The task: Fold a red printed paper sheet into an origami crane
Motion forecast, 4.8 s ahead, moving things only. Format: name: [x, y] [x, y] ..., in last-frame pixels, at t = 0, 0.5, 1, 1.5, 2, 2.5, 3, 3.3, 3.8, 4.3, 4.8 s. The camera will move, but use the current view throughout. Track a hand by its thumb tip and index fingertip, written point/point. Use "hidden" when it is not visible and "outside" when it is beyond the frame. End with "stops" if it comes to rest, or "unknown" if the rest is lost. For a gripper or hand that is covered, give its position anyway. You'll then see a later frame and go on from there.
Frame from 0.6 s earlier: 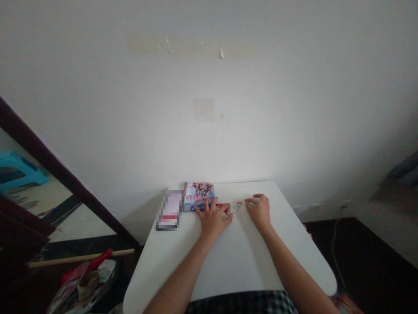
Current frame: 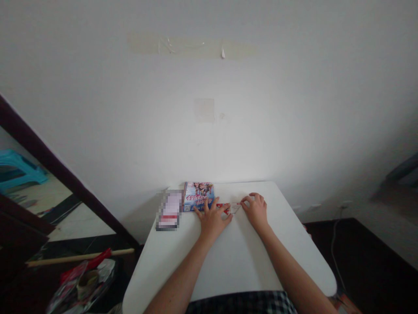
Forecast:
right hand: [243, 203]/[243, 202] [242, 204]/[241, 201] [241, 205]/[240, 203] [238, 210]/[239, 203] [236, 214]/[240, 203] [236, 213]/[237, 199] [235, 214]/[236, 206] [233, 216]/[236, 206] [233, 216]/[236, 207] [237, 212]/[236, 206] [234, 217]/[236, 206]

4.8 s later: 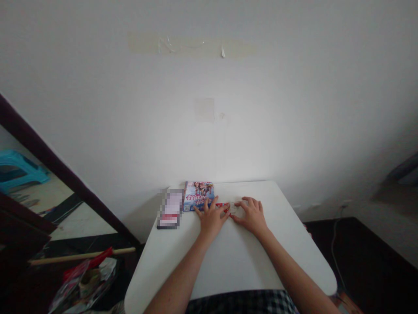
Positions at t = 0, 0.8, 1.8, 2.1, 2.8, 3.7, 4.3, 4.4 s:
right hand: [234, 216]/[236, 205] [236, 215]/[236, 214] [239, 201]/[238, 201] [240, 198]/[239, 198] [238, 200]/[239, 199] [234, 213]/[239, 200] [234, 213]/[237, 201] [236, 210]/[238, 200]

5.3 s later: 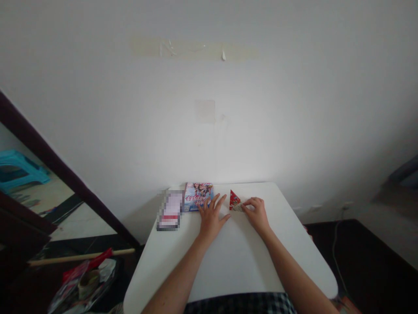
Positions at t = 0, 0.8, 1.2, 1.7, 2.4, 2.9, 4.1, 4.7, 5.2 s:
red printed origami paper: [234, 202] [233, 204] [232, 205] [231, 201] [232, 202] [233, 203] [233, 209] [231, 209] [230, 210]
left hand: [227, 215]/[225, 196] [231, 217]/[232, 207] [232, 218]/[231, 209] [230, 216]/[230, 210] [230, 217]/[230, 209] [230, 218]/[230, 211] [226, 216]/[227, 203] [226, 217]/[223, 204] [227, 217]/[224, 206]
right hand: [242, 204]/[243, 207] [236, 210]/[235, 210] [235, 210]/[236, 209] [234, 210]/[236, 206] [233, 209]/[233, 199] [234, 209]/[233, 198] [241, 211]/[236, 197] [237, 216]/[231, 207] [237, 217]/[230, 209]

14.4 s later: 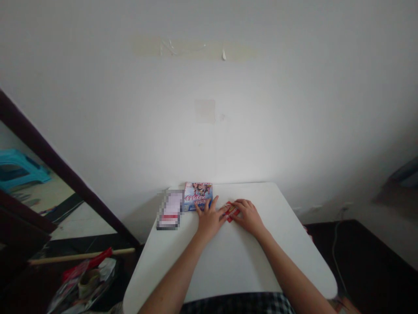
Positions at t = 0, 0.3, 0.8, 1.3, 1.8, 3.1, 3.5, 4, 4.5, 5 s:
right hand: [232, 216]/[231, 204] [232, 215]/[231, 204] [232, 215]/[232, 204] [233, 215]/[230, 203] [241, 218]/[236, 209] [232, 212]/[230, 202] stops

